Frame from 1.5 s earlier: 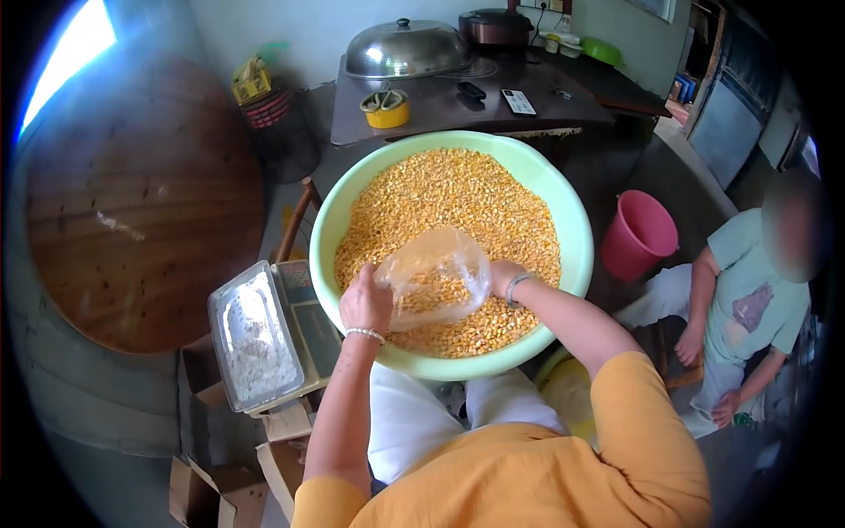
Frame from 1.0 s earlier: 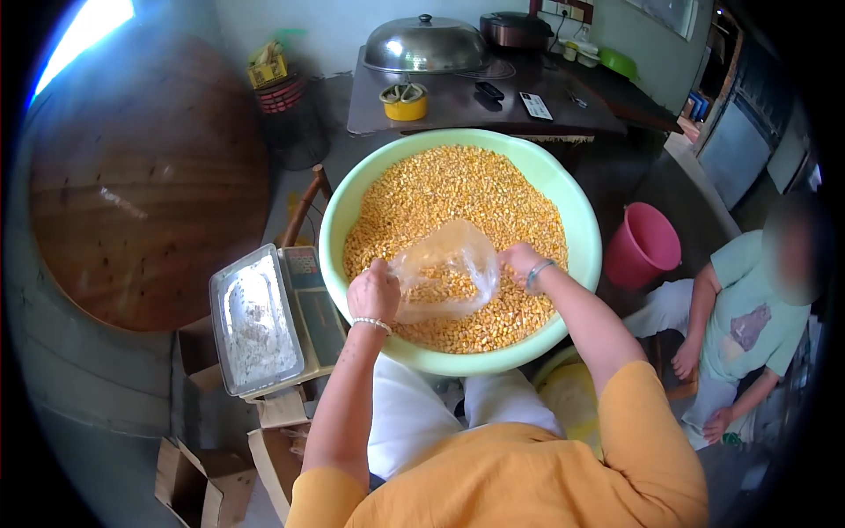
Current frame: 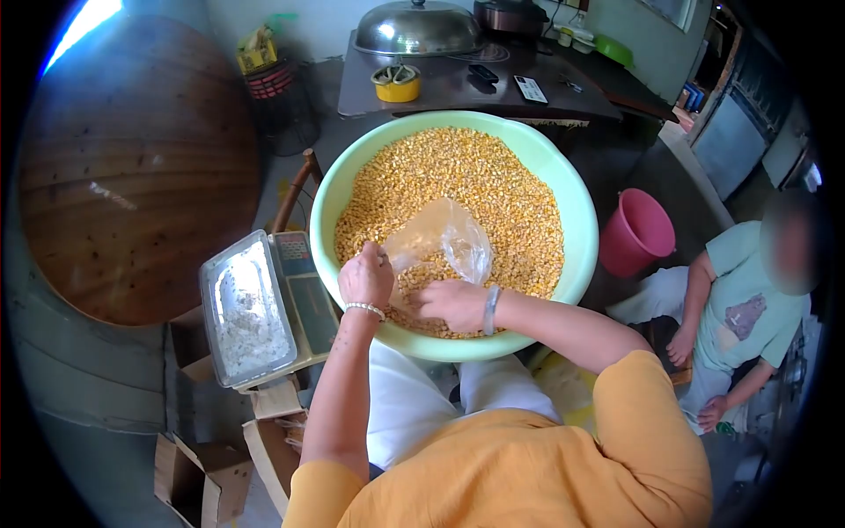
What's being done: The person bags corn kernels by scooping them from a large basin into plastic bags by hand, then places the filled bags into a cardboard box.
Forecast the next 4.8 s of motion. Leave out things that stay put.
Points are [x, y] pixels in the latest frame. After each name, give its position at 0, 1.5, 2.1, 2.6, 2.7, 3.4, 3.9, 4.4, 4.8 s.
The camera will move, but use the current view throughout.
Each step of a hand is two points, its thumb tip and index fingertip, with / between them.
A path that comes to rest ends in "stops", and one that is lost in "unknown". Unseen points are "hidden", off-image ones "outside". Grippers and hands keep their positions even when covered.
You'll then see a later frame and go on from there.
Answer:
clear plastic bag: [440, 251] [433, 257] [438, 258] [451, 257] [451, 257] [449, 257] [438, 258] [434, 258] [428, 264]
right hand: [438, 317]/[421, 316] [464, 204]/[465, 222] [426, 258]/[415, 251] [516, 256]/[512, 257] [516, 257]/[512, 257] [512, 257]/[507, 252] [490, 264]/[495, 262] [492, 248]/[495, 251] [400, 244]/[403, 255]

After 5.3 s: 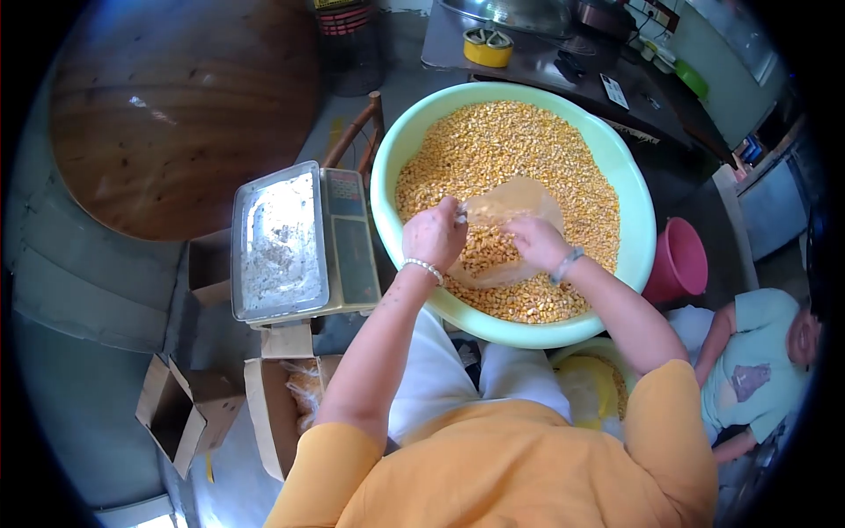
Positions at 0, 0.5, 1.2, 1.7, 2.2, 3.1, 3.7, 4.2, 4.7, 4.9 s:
right hand: [511, 242]/[503, 240] [540, 233]/[534, 229] [541, 240]/[546, 236] [576, 196]/[573, 205] [473, 211]/[473, 220] [574, 211]/[571, 209] [538, 239]/[543, 242] [539, 198]/[540, 208] [502, 213]/[493, 210] [526, 271]/[515, 266]

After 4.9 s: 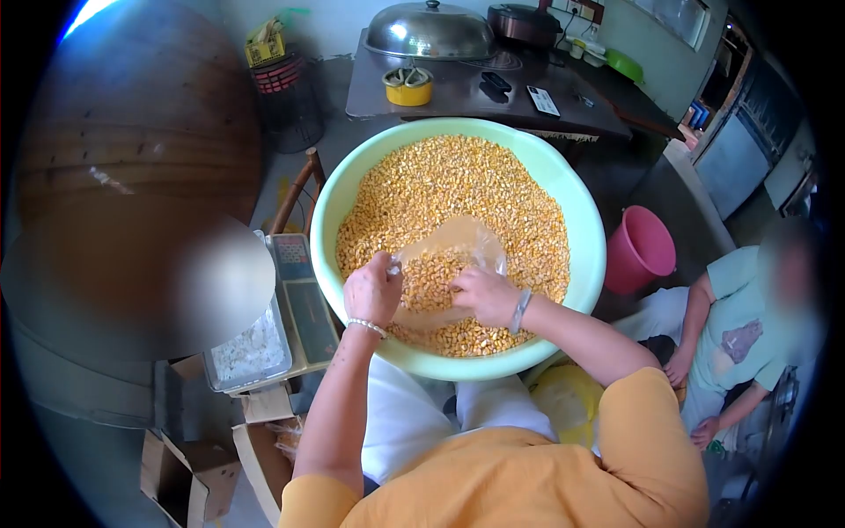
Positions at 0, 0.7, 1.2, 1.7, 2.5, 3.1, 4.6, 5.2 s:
left hand: [395, 266]/[387, 268] [393, 266]/[392, 260] [398, 266]/[389, 262] [389, 262]/[384, 261] [391, 267]/[389, 256] [403, 272]/[393, 248] [404, 268]/[392, 276] [402, 272]/[395, 256]
right hand: [469, 306]/[458, 304] [495, 263]/[495, 257] [483, 276]/[490, 276] [496, 215]/[490, 231] [521, 224]/[514, 224] [487, 273]/[493, 274] [456, 245]/[462, 251] [473, 312]/[465, 306]

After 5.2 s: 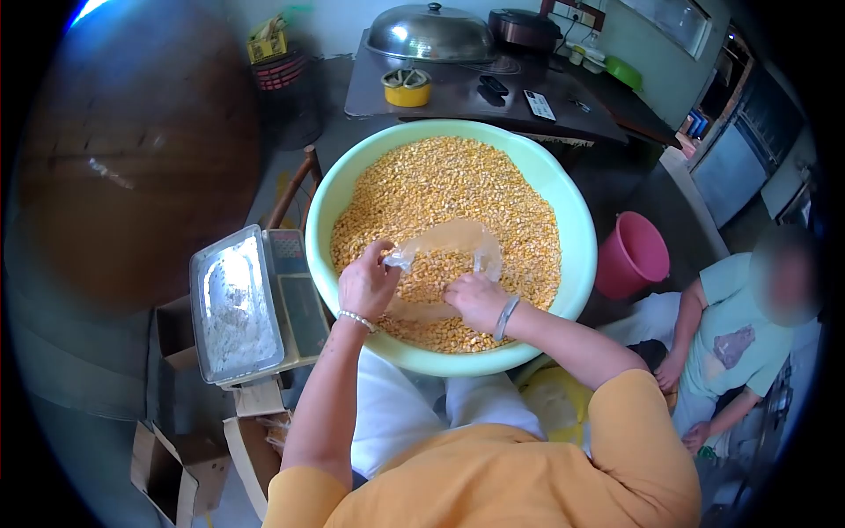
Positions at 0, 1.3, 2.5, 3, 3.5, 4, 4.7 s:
right hand: [463, 309]/[455, 303] [473, 281]/[482, 277] [446, 264]/[437, 264] [483, 297]/[478, 297] [502, 268]/[499, 264] [479, 278]/[488, 278] [436, 254]/[441, 262]

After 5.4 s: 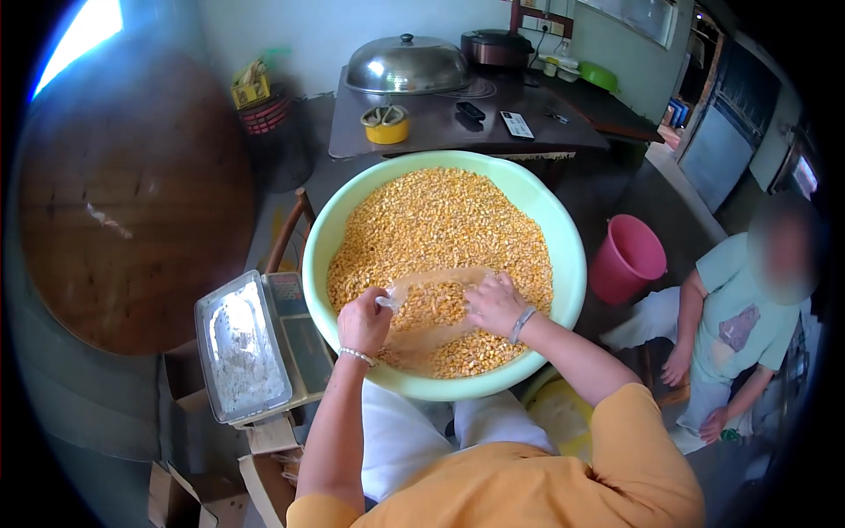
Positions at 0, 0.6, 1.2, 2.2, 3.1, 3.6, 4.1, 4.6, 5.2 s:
clear plastic bag: [430, 310] [441, 299] [431, 310] [432, 319] [408, 321] [425, 317] [440, 315] [434, 311] [446, 309]
left hand: [385, 304]/[384, 298] [387, 301]/[383, 296] [368, 292]/[367, 289] [365, 298]/[367, 307] [358, 296]/[361, 304] [366, 303]/[369, 310] [417, 310]/[420, 300] [478, 323]/[477, 318] [432, 283]/[427, 288]
right hand: [472, 314]/[474, 304] [508, 278]/[502, 275] [507, 307]/[503, 312] [508, 330]/[480, 328] [425, 333]/[423, 323] [480, 301]/[480, 288] [479, 288]/[475, 276] [470, 291]/[462, 284] [465, 302]/[463, 263]

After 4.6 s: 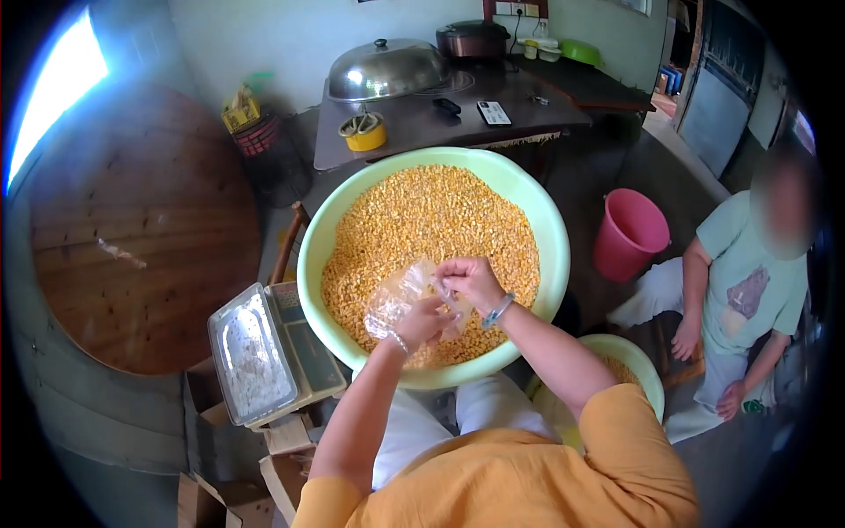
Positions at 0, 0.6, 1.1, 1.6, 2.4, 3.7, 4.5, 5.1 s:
clear plastic bag: [412, 304] [417, 301] [412, 298] [391, 299] [388, 319] [421, 317] [415, 314] [408, 318]
left hand: [456, 312]/[456, 307] [399, 277]/[396, 282] [386, 288]/[375, 268] [325, 282]/[328, 283] [315, 263]/[321, 265] [388, 344]/[362, 306] [382, 351]/[365, 315] [365, 324]/[349, 295]
right hand: [444, 282]/[435, 275] [437, 292]/[432, 255] [437, 268]/[425, 277] [452, 252]/[441, 260] [448, 256]/[441, 272] [445, 311]/[429, 281] [465, 309]/[469, 300] [450, 213]/[453, 227]

